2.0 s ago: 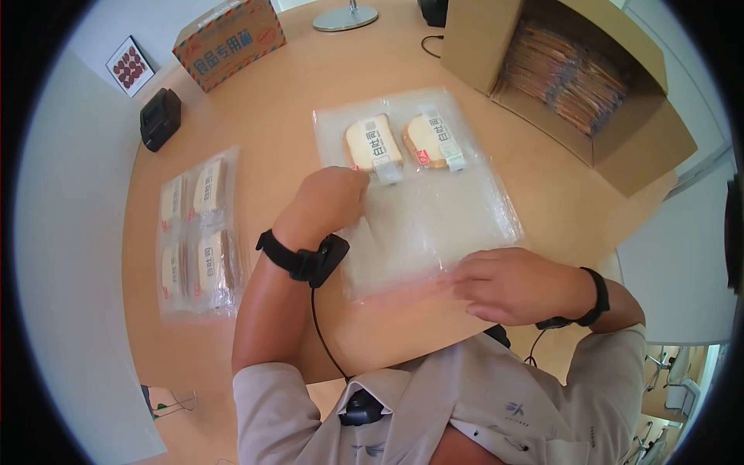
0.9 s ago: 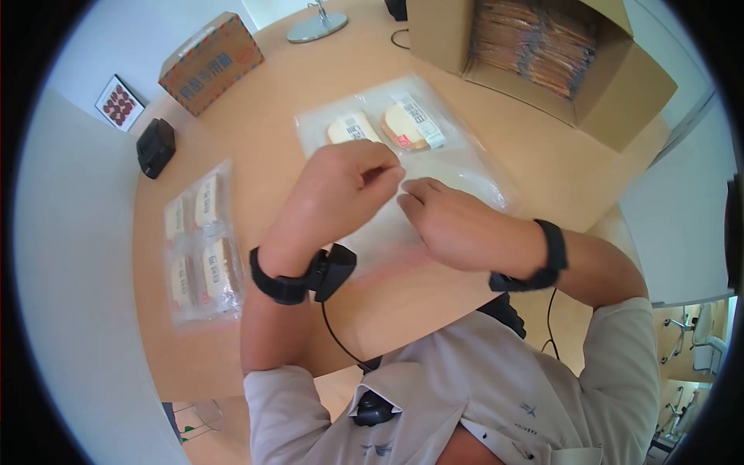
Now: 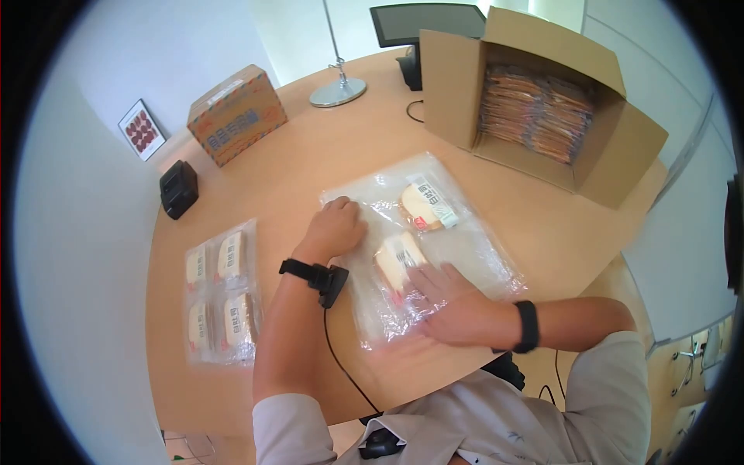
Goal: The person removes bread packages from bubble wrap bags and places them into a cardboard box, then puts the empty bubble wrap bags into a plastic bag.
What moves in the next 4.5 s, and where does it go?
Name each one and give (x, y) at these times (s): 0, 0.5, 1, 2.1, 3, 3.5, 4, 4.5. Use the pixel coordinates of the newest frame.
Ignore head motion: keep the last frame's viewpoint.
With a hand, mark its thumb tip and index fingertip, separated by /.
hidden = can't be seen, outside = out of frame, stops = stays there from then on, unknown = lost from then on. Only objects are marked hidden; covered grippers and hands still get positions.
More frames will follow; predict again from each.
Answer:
wrapped bread slice: (402, 264) (522, 320) (527, 233) (570, 107) hidden hidden hidden hidden
wrapped bread slice: (428, 205) (428, 205) (428, 205) (428, 205) (428, 205) (428, 205) (428, 205) (413, 204)
clear bag with pink strip: (416, 244) (419, 252) (432, 248) (432, 248) (412, 246) (421, 251) (417, 253) (409, 250)
left hand: (363, 225)/(355, 211) (367, 229)/(359, 200) (474, 255)/(488, 227) (441, 255)/(450, 251) (436, 312)/(433, 305) (425, 266)/(427, 267) (430, 261)/(428, 261) (409, 238)/(409, 221)
right hand: (424, 324)/(414, 296) (536, 352)/(529, 338) (549, 277)/(551, 244) (570, 118)/(565, 121) (529, 231)/(528, 237) (520, 391)/(512, 381) (465, 311)/(455, 294) (428, 257)/(436, 229)

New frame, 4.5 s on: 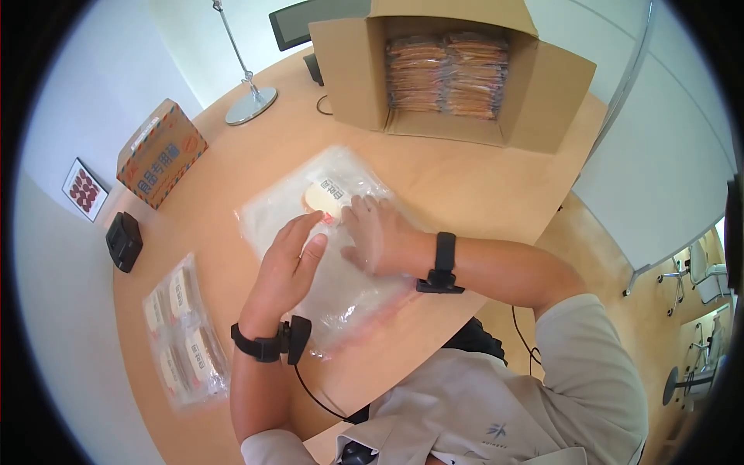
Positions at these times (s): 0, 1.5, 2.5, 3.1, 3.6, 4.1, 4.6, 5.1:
wrapped bread slice: (331, 200) (463, 318) (363, 219) (430, 41) (421, 42) hidden hidden hidden
clear bag with pink strip: (332, 248) (349, 250) (338, 238) (338, 238) (338, 238) (335, 241) (352, 249) (349, 245)
left hand: (319, 237)/(319, 220) (291, 258)/(279, 223) (325, 228)/(316, 203) (291, 275)/(299, 267) (286, 275)/(293, 268) (266, 282)/(253, 267) (274, 261)/(258, 241) (276, 197)/(259, 180)
right hand: (354, 250)/(356, 219) (500, 330)/(487, 324) (388, 243)/(373, 248) (435, 41)/(430, 45) (415, 39)/(409, 48) (378, 189)/(389, 180) (380, 199)/(396, 196) (384, 184)/(391, 192)

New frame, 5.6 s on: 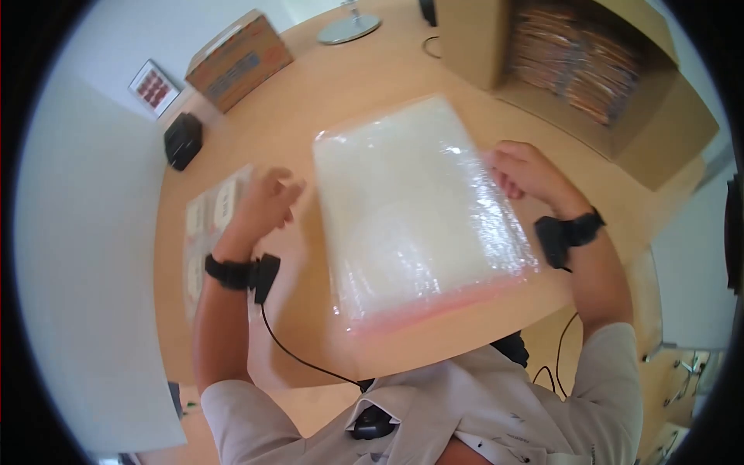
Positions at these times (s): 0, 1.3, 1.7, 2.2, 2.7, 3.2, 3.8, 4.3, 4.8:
clear bag with pink strip: (416, 212) (419, 190) (415, 197) (420, 196) (415, 200) (414, 209) (405, 194) stops
clear bag with pink strip: (214, 236) (214, 236) (214, 236) (214, 236) (214, 236) (214, 236) (215, 250) (212, 251) (210, 252)
left hand: (295, 182)/(284, 175) (331, 239)/(327, 241) (319, 235)/(318, 241) (334, 104)/(333, 90) (339, 129)/(335, 128) (316, 111)/(316, 106) (185, 303)/(186, 306) (177, 298)/(182, 300) (181, 297)/(188, 301)
right hand: (487, 157)/(496, 175) (496, 139)/(506, 163) (482, 154)/(495, 167) (486, 158)/(489, 161) (489, 156)/(491, 162) (486, 161)/(491, 169) (412, 195)/(438, 182) (235, 172)/(245, 176) (227, 178)/(231, 180)

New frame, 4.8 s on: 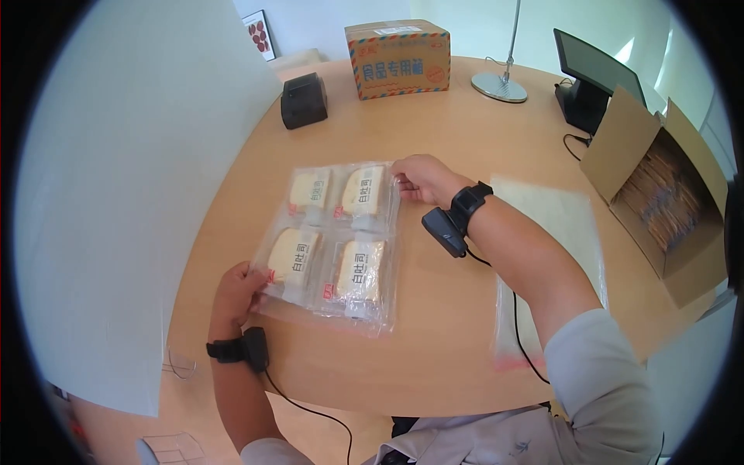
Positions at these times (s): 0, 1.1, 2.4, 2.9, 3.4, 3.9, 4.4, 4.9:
clear bag with pink strip: (328, 236) (577, 286) (583, 294) (579, 288) (581, 294) (580, 282) (573, 269) (571, 268)
wrapped bread slice: (359, 272) (579, 314) (604, 317) (599, 322) (614, 387) (693, 212) (668, 161) (680, 174)
wrapped bread slice: (293, 259) (533, 298) (539, 295) stops
wrapped bread slice: (364, 192) (571, 232) (559, 229) stops
wrapped bread slice: (309, 189) (527, 222) (512, 222) stops
left hand: (262, 270)/(267, 277) (496, 321)/(489, 326) (543, 340)/(549, 327) (554, 326)/(553, 322) (551, 331)/(549, 325) stops
right hand: (388, 170)/(391, 174) (597, 191)/(593, 201) (593, 384)/(597, 377) (568, 379)/(589, 336) (606, 408)/(610, 397) (710, 221)/(707, 217) (680, 157)/(683, 161) (677, 179)/(680, 174)

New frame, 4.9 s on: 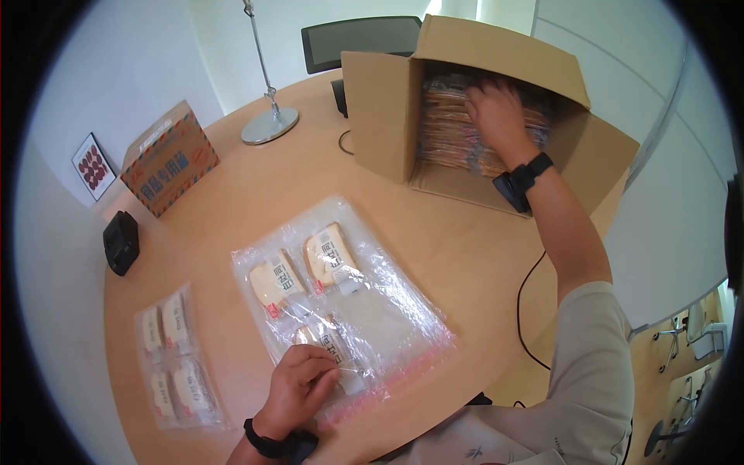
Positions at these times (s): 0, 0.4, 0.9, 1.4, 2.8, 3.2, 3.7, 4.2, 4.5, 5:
clear bag with pink strip: (337, 305) (337, 307) (328, 326) (332, 322) (343, 309) (343, 309) (343, 309) (343, 309) (343, 309) (328, 317)
wrapped bread slice: (321, 343) (321, 343) (322, 351) (393, 409) (533, 117) (522, 108) (520, 103) (521, 101) hidden hidden
left hand: (335, 375)/(335, 368) (335, 374)/(335, 369) (329, 374)/(325, 366) (302, 353)/(292, 336) (333, 375)/(342, 368) (334, 373)/(341, 368) (337, 373)/(345, 369) (340, 374)/(348, 369) (352, 393)/(348, 379) (355, 393)/(343, 381)
right hand: (469, 103)/(473, 94) (474, 91)/(476, 95) (372, 422)/(350, 402) (433, 435)/(409, 423) (526, 124)/(521, 129) (523, 107)/(522, 112) (518, 101)/(516, 102) (520, 101)/(518, 102) (517, 101)/(512, 108) (471, 226)/(461, 219)

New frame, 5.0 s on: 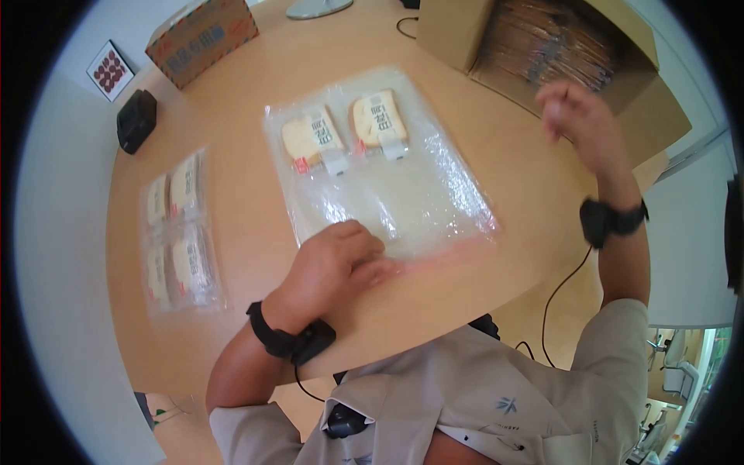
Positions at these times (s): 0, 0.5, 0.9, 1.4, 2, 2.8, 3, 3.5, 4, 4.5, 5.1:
clear bag with pink strip: (372, 174) (374, 183) (372, 187) (357, 167) (373, 175) (392, 159) (392, 159) (392, 159) (392, 159) (392, 159) (378, 159)
wrapped bread slice: (379, 121) (379, 121) (379, 121) (376, 111) (463, 294) (446, 174) (552, 96) (598, 44) (592, 38) (588, 36) hidden
left hand: (387, 270)/(375, 253) (367, 264)/(364, 252) (363, 224)/(361, 225) (322, 151)/(323, 130) (325, 169)/(322, 141) (406, 198)/(420, 172) (393, 192)/(404, 188) (398, 202)/(405, 202) (392, 197)/(400, 197) (394, 197)/(400, 197) (402, 265)/(391, 221)
right hand: (550, 109)/(539, 102) (485, 324)/(472, 305) (398, 268)/(386, 244) (363, 182)/(372, 132) (494, 330)/(488, 310) (472, 203)/(458, 221) (567, 121)/(555, 130) (604, 42)/(597, 44) (598, 35)/(591, 33) (564, 18)/(574, 27) (577, 43)/(594, 32)

